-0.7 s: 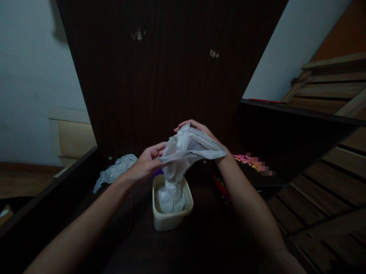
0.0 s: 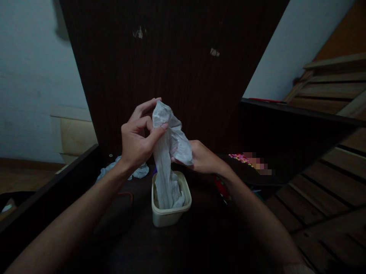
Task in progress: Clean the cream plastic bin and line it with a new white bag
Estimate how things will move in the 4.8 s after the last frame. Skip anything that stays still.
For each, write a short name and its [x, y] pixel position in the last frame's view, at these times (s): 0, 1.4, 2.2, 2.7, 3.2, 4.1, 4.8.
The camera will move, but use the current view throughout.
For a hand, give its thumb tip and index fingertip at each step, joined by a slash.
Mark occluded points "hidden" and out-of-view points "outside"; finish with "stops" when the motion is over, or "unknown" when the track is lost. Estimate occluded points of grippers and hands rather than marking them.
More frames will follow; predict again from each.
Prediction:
white plastic bag: [168, 152] [167, 204] [166, 209] [165, 207] [165, 211] [162, 213] [163, 215]
left hand: [169, 124]/[153, 140] [142, 221]/[156, 174] [154, 192]/[158, 188] [150, 190]/[151, 192] [146, 187]/[147, 189] [160, 177]/[164, 184] [160, 178]/[166, 172]
right hand: [173, 162]/[177, 159] [190, 206]/[176, 177] [188, 193]/[184, 195] [188, 189]/[187, 194] [195, 178]/[188, 181] [160, 204]/[163, 201] [159, 204]/[159, 201]

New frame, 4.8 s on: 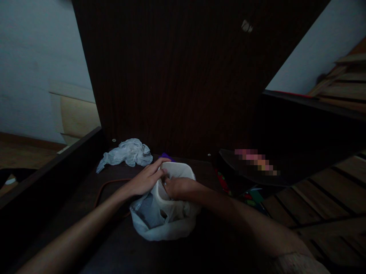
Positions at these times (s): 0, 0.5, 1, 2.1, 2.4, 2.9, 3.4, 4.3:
white plastic bag: [166, 204] [168, 204] [170, 203] [170, 200] [172, 200] [172, 198] [171, 197] [173, 190]
left hand: [166, 169]/[172, 163] [168, 168]/[173, 163] [169, 165]/[173, 161] [181, 196]/[181, 193] [183, 184]/[181, 186] [158, 233]/[162, 230] [141, 215]/[140, 211] [150, 178]/[145, 168]
right hand: [162, 193]/[161, 190] [177, 197]/[169, 195] [180, 196]/[169, 192] [192, 216]/[193, 212] [190, 220]/[189, 220] [190, 225]/[185, 233] [194, 214]/[193, 209] [196, 170]/[187, 169]

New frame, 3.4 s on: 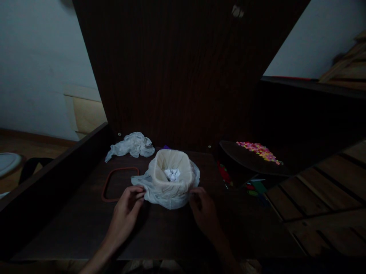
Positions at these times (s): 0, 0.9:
left hand: [143, 196]/[142, 193] [150, 165]/[146, 157]
right hand: [191, 197]/[190, 193] [194, 159]/[186, 159]

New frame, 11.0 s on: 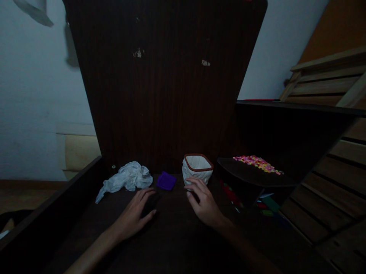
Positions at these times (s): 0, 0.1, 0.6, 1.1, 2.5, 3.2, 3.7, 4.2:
left hand: [154, 210]/[156, 195] [152, 219]/[156, 205] [153, 230]/[161, 208] stops
right hand: [188, 192]/[182, 189] [176, 206]/[171, 200] [168, 224]/[164, 208] [171, 226]/[165, 210] [171, 226]/[165, 211] [182, 202]/[176, 192] [195, 170]/[197, 171] [196, 167]/[201, 177]

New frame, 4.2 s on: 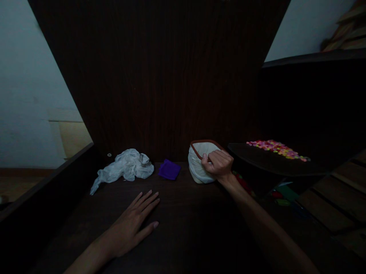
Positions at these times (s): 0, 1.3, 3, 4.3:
cream plastic bin: [205, 162] [161, 215] hidden [159, 215]
white plastic bag: [202, 161] [160, 210] hidden [159, 213]
brown bin rim ring: [208, 151] [163, 208] [199, 157] [203, 171]
right hand: [205, 154]/[210, 166] [148, 241]/[166, 250] [190, 160]/[197, 169] [196, 180]/[197, 181]

